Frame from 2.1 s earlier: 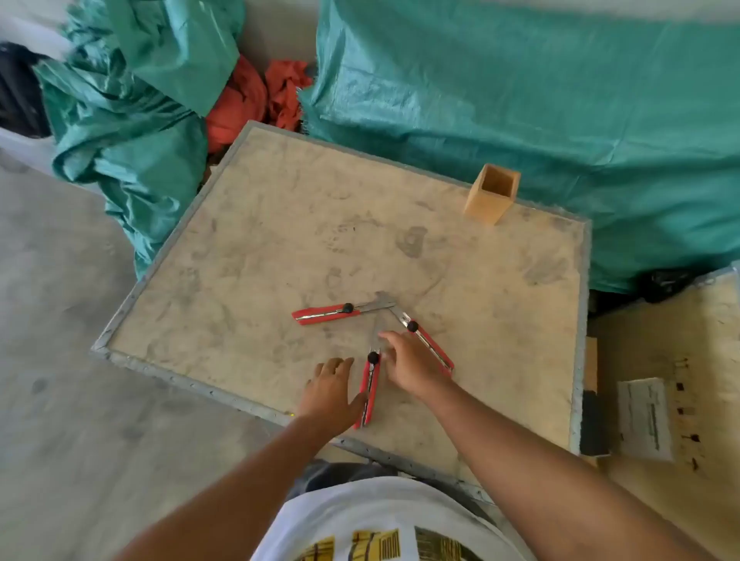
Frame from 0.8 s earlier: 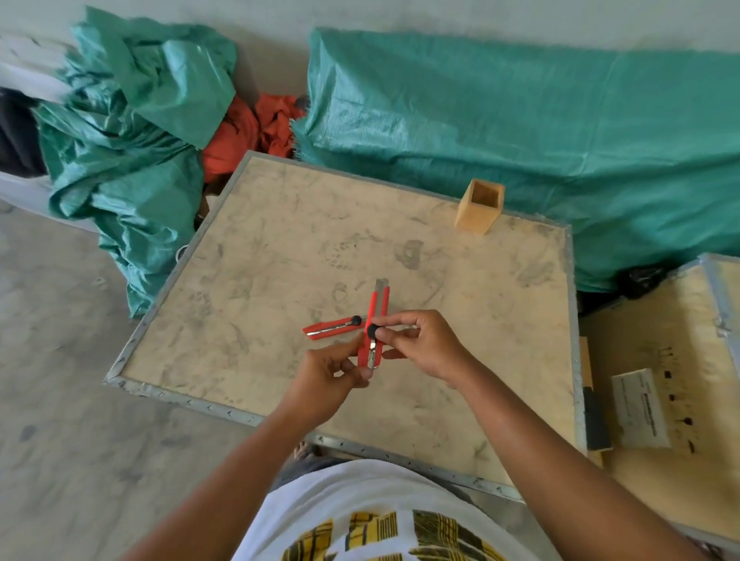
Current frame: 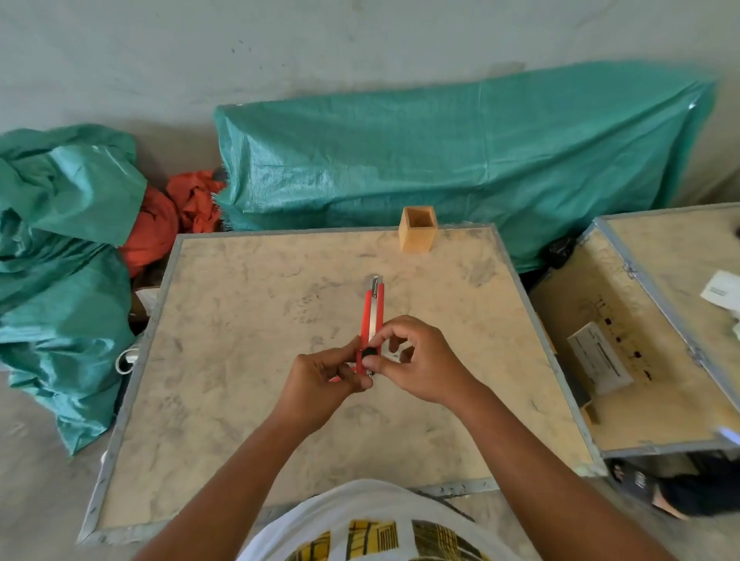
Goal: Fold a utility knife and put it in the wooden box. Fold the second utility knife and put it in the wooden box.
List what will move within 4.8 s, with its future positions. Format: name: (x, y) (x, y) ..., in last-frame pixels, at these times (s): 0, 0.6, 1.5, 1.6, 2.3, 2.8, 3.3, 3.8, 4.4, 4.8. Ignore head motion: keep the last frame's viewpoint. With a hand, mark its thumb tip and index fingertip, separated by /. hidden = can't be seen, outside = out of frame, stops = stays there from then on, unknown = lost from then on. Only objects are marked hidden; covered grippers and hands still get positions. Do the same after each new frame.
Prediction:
red utility knife: (371, 327) (426, 301) (431, 193) (429, 200) (426, 215) stops
red utility knife: (335, 378) (335, 378) (335, 378) (335, 378) (335, 378) (335, 378) (321, 369) (326, 368) (382, 327) (410, 311)
left hand: (367, 383)/(365, 340) (419, 349)/(420, 308) (420, 226)/(408, 201) (419, 227)/(416, 206) (409, 241)/(399, 225) (335, 332)/(330, 318) (310, 390)/(320, 376) (321, 396)/(333, 374) (376, 372)/(374, 333) (398, 356)/(394, 324)
right hand: (365, 361)/(370, 347) (431, 310)/(427, 298) (435, 197)/(431, 188) (434, 202)/(430, 193) (434, 222)/(431, 213) (361, 336)/(354, 329) (344, 369)/(347, 361) (342, 364)/(341, 355) (387, 318)/(380, 304) (407, 340)/(397, 328)

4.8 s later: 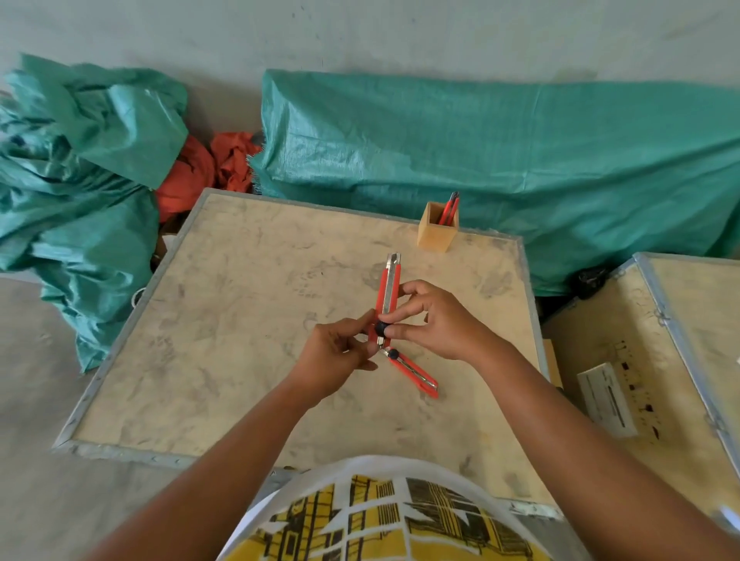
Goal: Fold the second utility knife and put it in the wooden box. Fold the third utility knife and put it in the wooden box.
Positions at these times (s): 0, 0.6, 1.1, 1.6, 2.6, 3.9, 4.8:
red utility knife: (387, 300) (389, 284) (404, 280) (443, 245) (441, 202) (439, 210) (439, 210)
red utility knife: (412, 371) (412, 371) (412, 371) (412, 371) (412, 371) (412, 373) (396, 339)
left hand: (373, 345)/(377, 312) (375, 332)/(381, 299) (387, 328)/(392, 291) (425, 281)/(440, 245) (430, 226)/(435, 205) (418, 387)/(416, 377) (395, 355)/(393, 334)
right hand: (386, 331)/(379, 317) (383, 318)/(381, 300) (390, 310)/(401, 299) (451, 249)/(447, 233) (447, 205)/(443, 196) (403, 360)/(387, 351) (405, 316)/(399, 307)

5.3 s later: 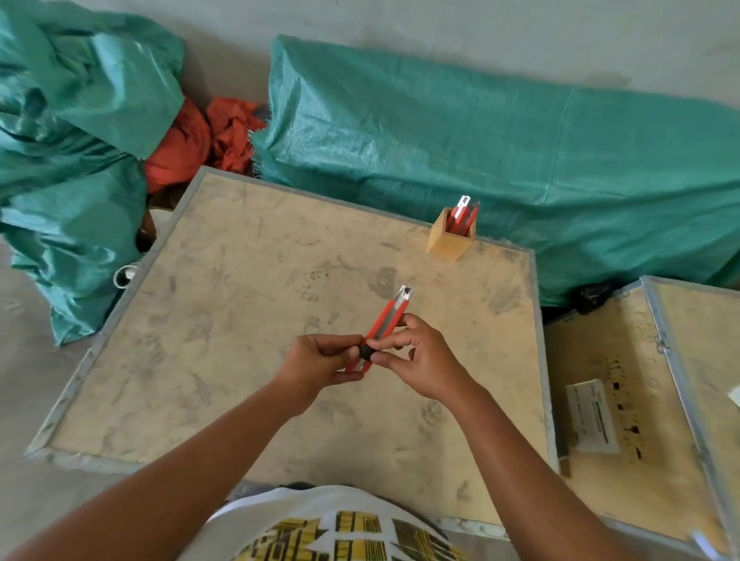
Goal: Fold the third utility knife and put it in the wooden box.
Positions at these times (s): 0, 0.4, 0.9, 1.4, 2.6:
red utility knife: (380, 329) (364, 321) (370, 326) (400, 317) (471, 218)
left hand: (355, 354)/(364, 342) (331, 349)/(342, 337) (335, 352)/(346, 341) (368, 343)/(379, 331) (457, 232)/(462, 213)
right hand: (372, 356)/(367, 342) (348, 351)/(343, 331) (341, 360)/(353, 345) (394, 330)/(394, 313) (475, 227)/(472, 216)

